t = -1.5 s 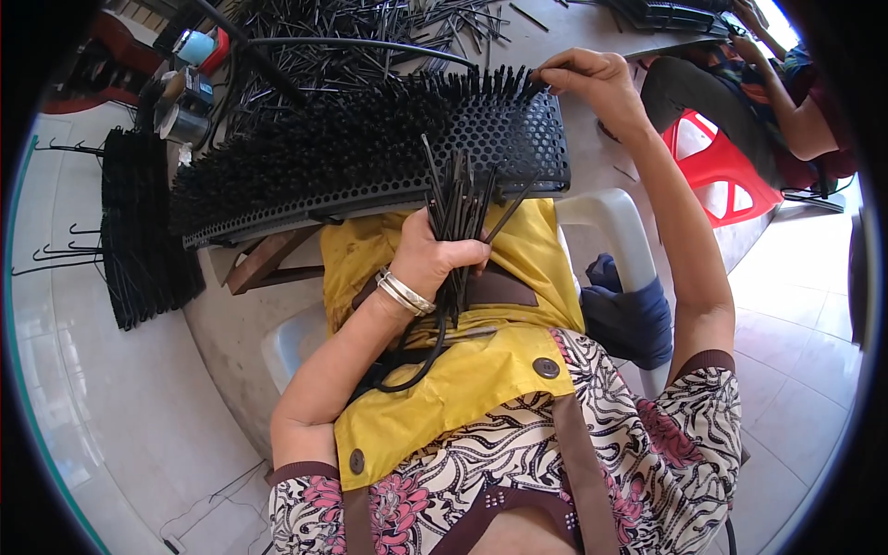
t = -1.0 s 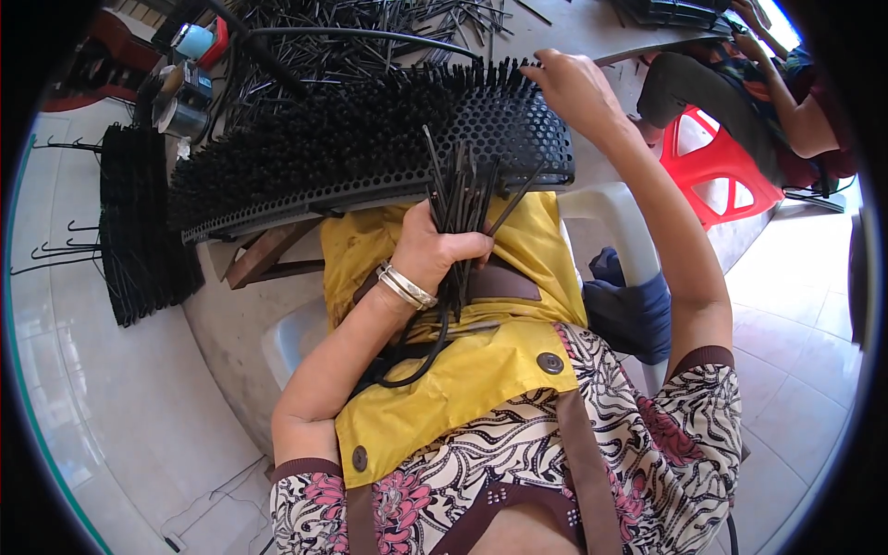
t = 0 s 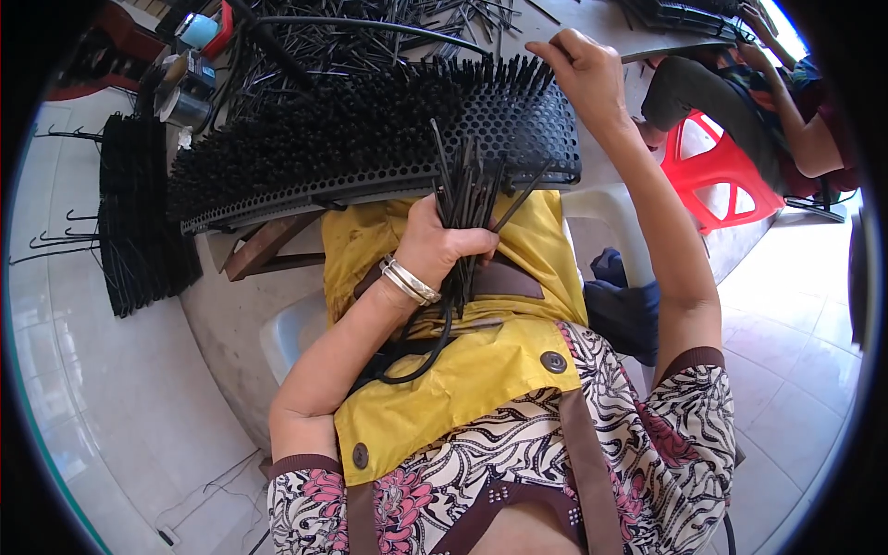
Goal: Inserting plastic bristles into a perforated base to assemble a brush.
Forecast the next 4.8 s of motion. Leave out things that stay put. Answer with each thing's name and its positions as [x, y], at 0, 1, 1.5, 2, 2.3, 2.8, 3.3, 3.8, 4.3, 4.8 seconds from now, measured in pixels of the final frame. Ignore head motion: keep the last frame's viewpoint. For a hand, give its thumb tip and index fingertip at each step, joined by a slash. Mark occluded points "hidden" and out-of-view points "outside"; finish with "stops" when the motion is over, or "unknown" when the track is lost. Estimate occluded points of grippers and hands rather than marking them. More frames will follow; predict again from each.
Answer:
bundle of black plastic bristles: [465, 203] [464, 203] [466, 203] [467, 206] [469, 210] [470, 209] [471, 210] [470, 209] [476, 215] [476, 222]
black plastic bristle: [542, 162] [578, 100] [573, 66] [564, 73] [562, 74] [562, 74] hidden hidden hidden hidden
black plastic bristle: hidden hidden hidden hidden hidden [500, 203] [590, 86] [556, 71] hidden hidden
right hand: [533, 47]/[558, 51] [609, 71]/[608, 70] [587, 39]/[595, 32] [569, 80]/[573, 68] [513, 178]/[507, 173] [506, 209]/[505, 202] [630, 73]/[632, 65] [560, 65]/[567, 57] [527, 149]/[524, 144] [628, 61]/[622, 66]

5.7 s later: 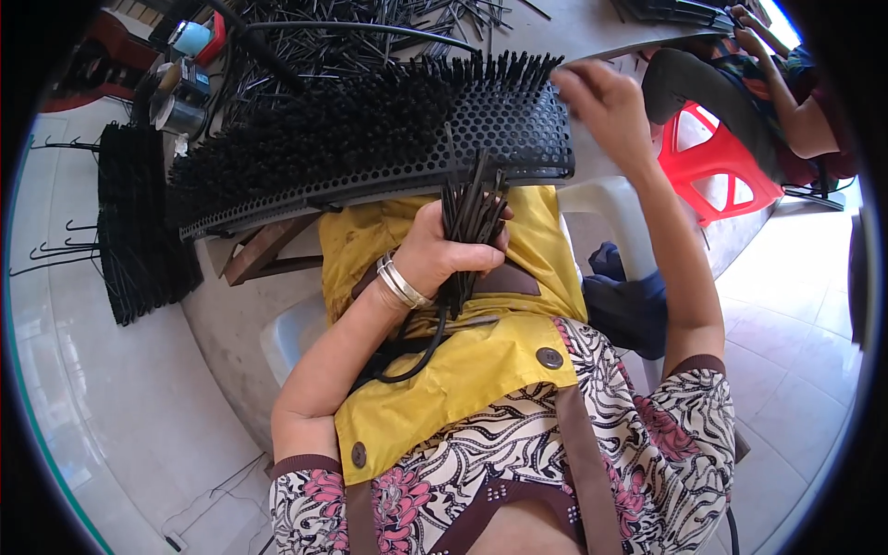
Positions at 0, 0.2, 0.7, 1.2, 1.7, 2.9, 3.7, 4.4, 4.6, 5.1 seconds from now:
bundle of black plastic bristles: [472, 218] [476, 223] [475, 219] [477, 219] [478, 219] [471, 217] [447, 226] [430, 227] [439, 232] [440, 230]
black plastic bristle: hidden [490, 182] [591, 79] [560, 72] [560, 67] hidden hidden hidden hidden hidden
small bunch of black bristles: hidden hidden hidden hidden hidden [512, 162] [516, 216] [510, 68] [497, 65] [467, 60]
left hand: [498, 259]/[506, 219] [506, 266]/[513, 227] [504, 261]/[506, 226] [506, 259]/[508, 227] [505, 263]/[511, 229] [501, 249]/[497, 216] [477, 213]/[478, 190] [459, 244]/[455, 207] [469, 251]/[469, 219] [470, 250]/[468, 213]
right hand: [556, 79]/[557, 71] [501, 179]/[494, 174] [631, 53]/[625, 58] [569, 46]/[578, 46] [562, 42]/[578, 44] [550, 104]/[534, 111] [547, 155]/[534, 162] [548, 47]/[534, 42] [521, 45]/[511, 40] [467, 50]/[469, 42]

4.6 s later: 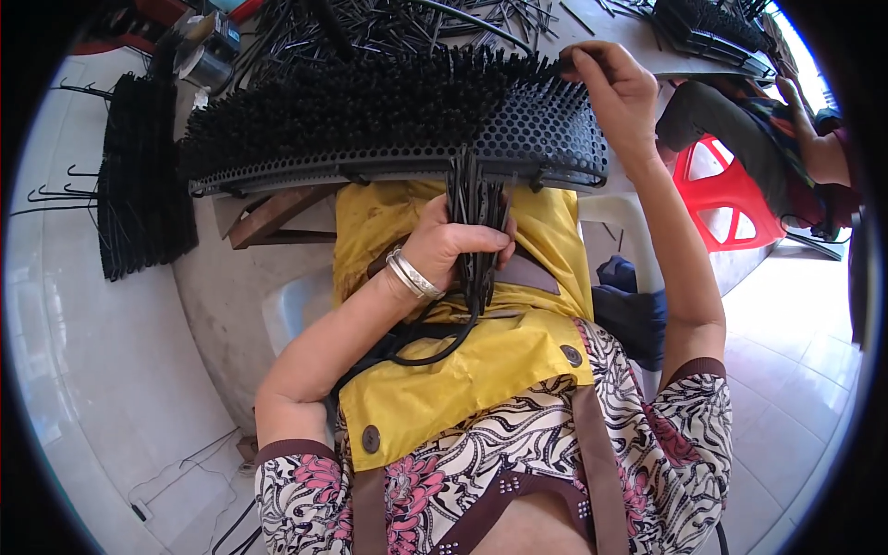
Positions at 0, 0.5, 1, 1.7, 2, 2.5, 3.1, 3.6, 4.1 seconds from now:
small bunch of black bristles: [552, 69] [524, 59] [526, 57] [530, 68] hidden hidden hidden hidden hidden
black plastic bristle: hidden hidden hidden [516, 211] [518, 212] [589, 71] [576, 59] hidden hidden
black plastic bristle: hidden hidden hidden hidden hidden hidden [509, 230] [508, 224] [578, 87]
left hand: [504, 241]/[507, 210] [504, 240]/[504, 204] [501, 242]/[505, 209] [504, 247]/[504, 204] [506, 247]/[503, 210] [502, 243]/[505, 220] [504, 245]/[500, 225] [502, 241]/[497, 223] [496, 236]/[490, 220]
right hand: [579, 55]/[570, 49] [527, 50]/[529, 42] [530, 47]/[541, 45] [535, 74]/[543, 60] [525, 198]/[520, 186] [599, 56]/[607, 44] [573, 51]/[582, 38] [519, 181]/[518, 166] [593, 86]/[592, 78]

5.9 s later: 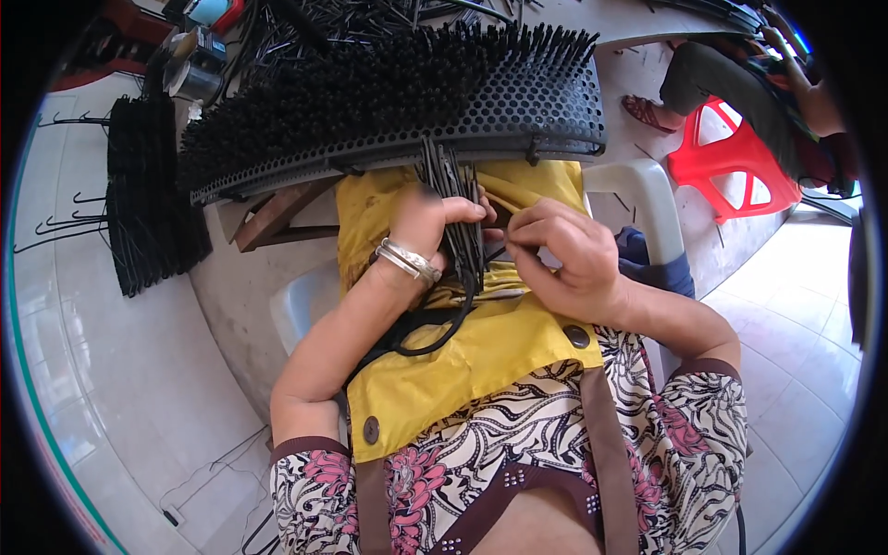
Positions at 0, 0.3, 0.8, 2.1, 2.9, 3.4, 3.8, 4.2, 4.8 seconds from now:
bundle of black plastic bristles: [455, 201] [449, 202] [438, 190] [457, 198] stops
black plastic bristle: [495, 254] [524, 230] [561, 44] hidden hidden hidden hidden hidden hidden
black plastic bristle: hidden hidden hidden hidden hidden [500, 194] [516, 54] [472, 56] hidden
left hand: [478, 208]/[483, 197] [466, 189]/[469, 176] [468, 190]/[461, 166] [492, 205]/[486, 193] [493, 205]/[488, 198] [493, 205]/[489, 189] [493, 207]/[482, 192] [495, 209]/[483, 191] [496, 201]/[488, 191]
right hand: [520, 232]/[525, 228] [563, 204]/[568, 190] [576, 38]/[579, 30] [538, 57]/[544, 45] [491, 55]/[493, 37] [501, 168]/[501, 160] [537, 38]/[541, 28] [482, 63]/[483, 48] [522, 80]/[521, 71]

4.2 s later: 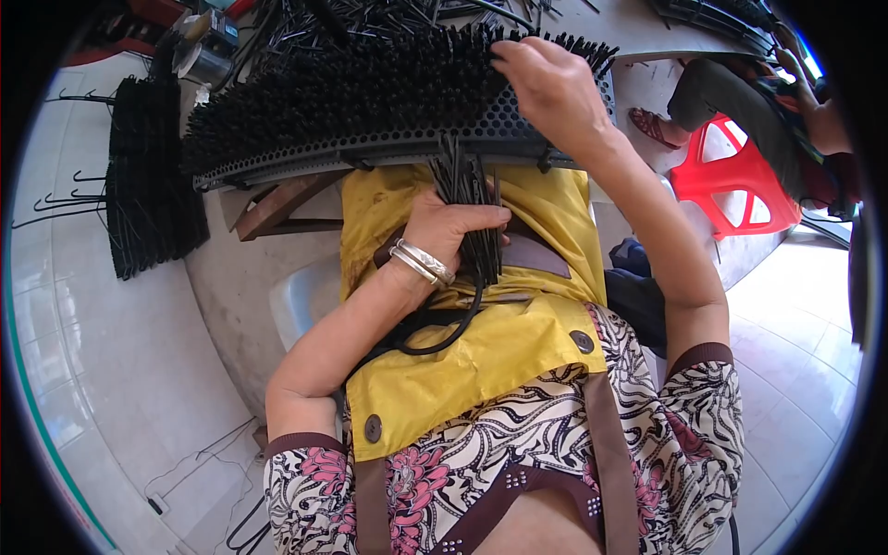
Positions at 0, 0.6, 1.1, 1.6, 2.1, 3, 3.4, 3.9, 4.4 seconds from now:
small bunch of black bristles: hidden hidden hidden hidden [523, 199] [528, 224] [564, 169] [570, 50] [562, 49]
left hand: [504, 212]/[492, 193] [505, 204]/[498, 194] [507, 207]/[502, 195] [512, 235]/[516, 214] [514, 230]/[516, 201] [516, 233]/[516, 210] [502, 223]/[499, 212] stops
right hand: [502, 66]/[504, 51] [541, 85]/[540, 77] [499, 76]/[495, 62] [505, 190]/[505, 176] [526, 204]/[525, 191] [527, 222]/[525, 210] [596, 140]/[591, 131] [583, 39]/[585, 28] [575, 38]/[574, 27]

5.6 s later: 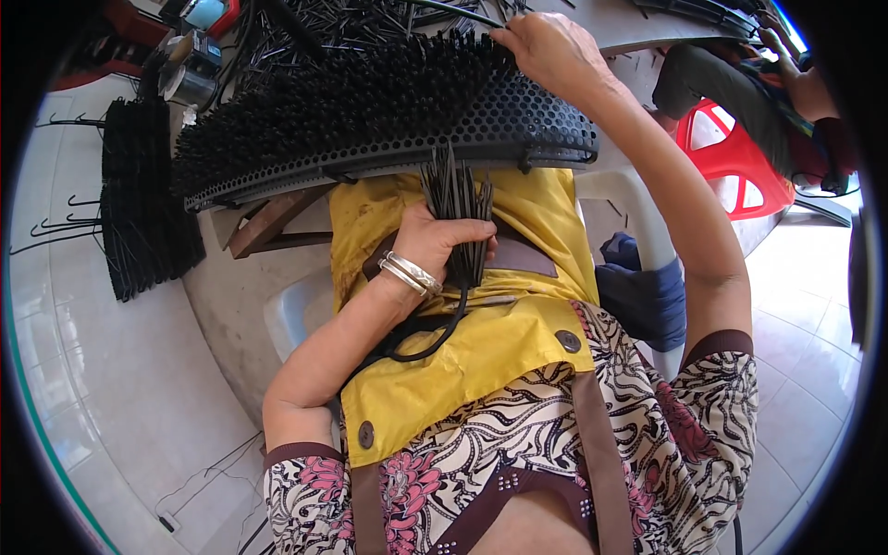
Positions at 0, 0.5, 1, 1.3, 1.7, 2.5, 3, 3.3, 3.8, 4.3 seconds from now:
small bunch of black bristles: hidden hidden [501, 209] [506, 223] [577, 57] [529, 42] hidden hidden hidden hidden
small bunch of black bristles: hidden hidden hidden hidden hidden hidden hidden hidden [501, 229] [597, 58]
right hand: [498, 37]/[519, 42] [489, 191]/[490, 177] [504, 174]/[501, 165] [512, 186]/[510, 180] [609, 50]/[602, 39] [537, 34]/[542, 28] [548, 72]/[551, 61] [489, 211]/[488, 201] [509, 200]/[504, 195] [624, 49]/[618, 39]

